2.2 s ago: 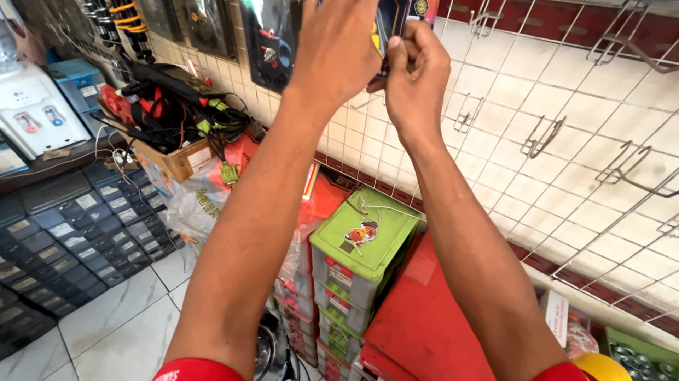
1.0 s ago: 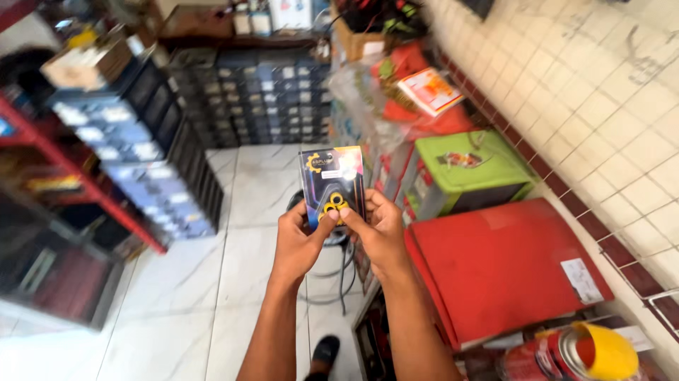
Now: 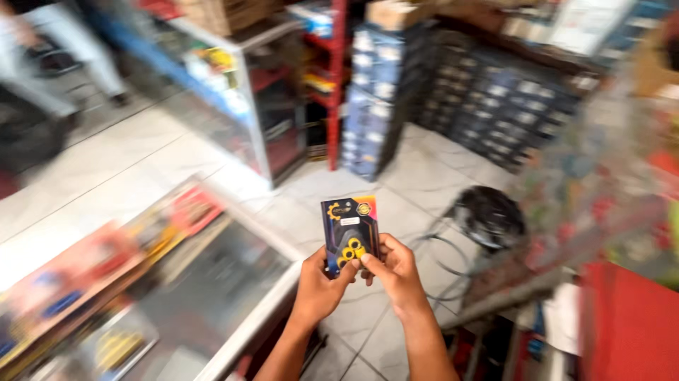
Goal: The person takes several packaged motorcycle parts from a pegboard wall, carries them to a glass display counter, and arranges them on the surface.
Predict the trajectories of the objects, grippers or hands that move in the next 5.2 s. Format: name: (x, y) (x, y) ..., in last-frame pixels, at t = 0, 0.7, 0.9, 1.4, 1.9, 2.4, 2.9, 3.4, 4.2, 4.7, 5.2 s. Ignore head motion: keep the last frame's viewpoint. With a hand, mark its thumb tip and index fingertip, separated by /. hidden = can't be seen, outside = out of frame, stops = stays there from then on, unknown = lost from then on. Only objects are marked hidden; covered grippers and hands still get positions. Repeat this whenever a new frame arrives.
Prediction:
blister pack of yellow rollers: (351, 236) outside hidden hidden hidden hidden hidden hidden hidden hidden hidden
left hand: (356, 262)/(354, 255) outside outside outside outside outside unknown
right hand: (363, 255)/(362, 247) outside outside outside outside outside unknown

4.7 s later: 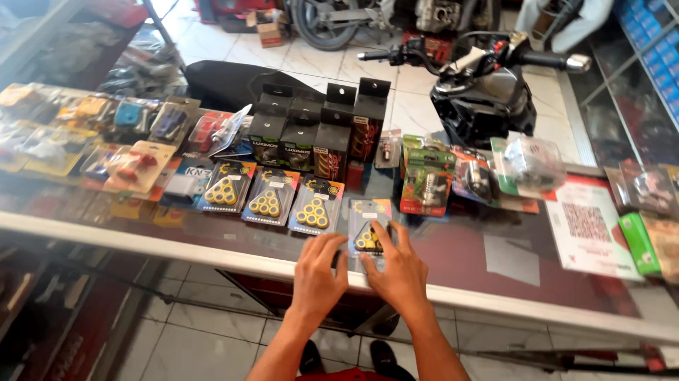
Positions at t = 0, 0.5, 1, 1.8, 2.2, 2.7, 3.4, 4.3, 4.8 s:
blister pack of yellow rollers: (369, 226) (360, 227) (360, 226) (384, 235) (384, 235) hidden hidden hidden hidden
left hand: (343, 255)/(344, 237) (338, 242)/(337, 223) (340, 243)/(339, 225) (372, 266)/(375, 249) (431, 295)/(440, 278) outside/(624, 376) outside outside outside
right hand: (362, 256)/(376, 222) (354, 251)/(368, 220) (354, 248)/(368, 218) (385, 261)/(397, 237) (450, 291)/(462, 271) outside outside outside outside

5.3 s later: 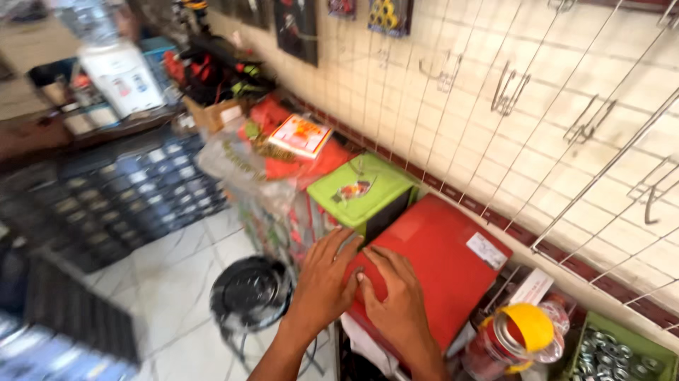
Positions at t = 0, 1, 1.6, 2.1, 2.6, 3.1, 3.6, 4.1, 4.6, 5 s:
blister pack of yellow rollers: (389, 13) outside outside (315, 26) (292, 147) (276, 256) outside outside outside hidden
left hand: (357, 272)/(358, 237) outside outside (298, 34)/(307, 28) (282, 157)/(286, 155) (277, 271)/(279, 264) outside outside outside unknown
right hand: (364, 275)/(370, 249) (360, 25)/(372, 20) outside (311, 31)/(310, 26) (283, 161)/(288, 147) (283, 270)/(281, 254) outside outside outside unknown

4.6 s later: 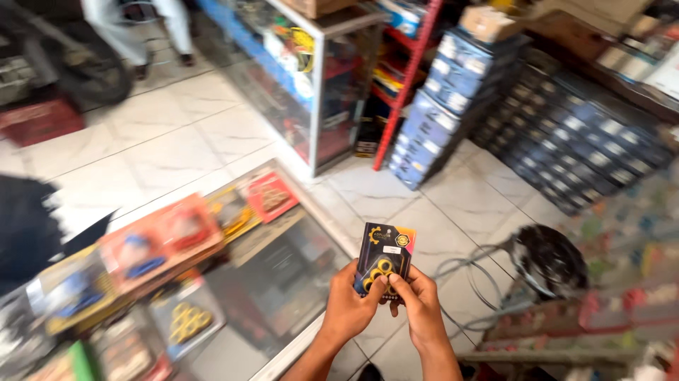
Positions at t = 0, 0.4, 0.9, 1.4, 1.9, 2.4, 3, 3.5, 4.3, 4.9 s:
blister pack of yellow rollers: (384, 262) (273, 329) outside outside outside hidden hidden hidden hidden hidden
left hand: (383, 277)/(382, 271) (283, 342)/(280, 330) outside outside outside unknown
right hand: (393, 275)/(384, 274) (299, 324)/(291, 320) outside outside outside outside unknown

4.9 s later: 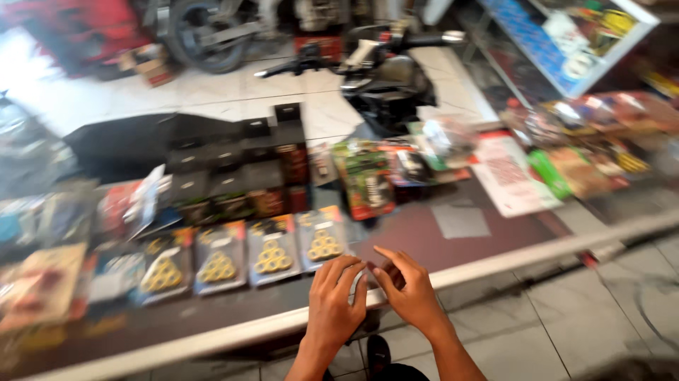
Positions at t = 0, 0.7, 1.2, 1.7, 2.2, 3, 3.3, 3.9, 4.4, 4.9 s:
left hand: (363, 278)/(361, 264) (544, 319)/(555, 298) outside outside outside outside outside outside unknown
right hand: (375, 271)/(375, 248) (553, 319)/(564, 303) outside outside outside outside outside outside unknown

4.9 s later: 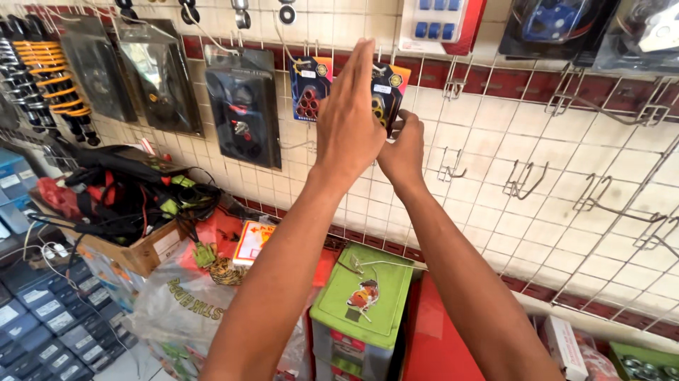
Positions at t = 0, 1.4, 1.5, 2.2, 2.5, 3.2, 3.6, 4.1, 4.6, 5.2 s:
blister pack of yellow rollers: (386, 98) (370, 102) (371, 98) (338, 151) (308, 222) outside outside outside hidden hidden
left hand: (368, 110)/(366, 42) (358, 114)/(369, 49) (356, 117)/(368, 53) (341, 174)/(330, 152) (319, 253)/(310, 246) outside outside unknown
right hand: (371, 130)/(400, 113) (385, 118)/(378, 118) (386, 117)/(379, 115) (366, 170)/(359, 167) (339, 259)/(336, 247) outside outside unknown

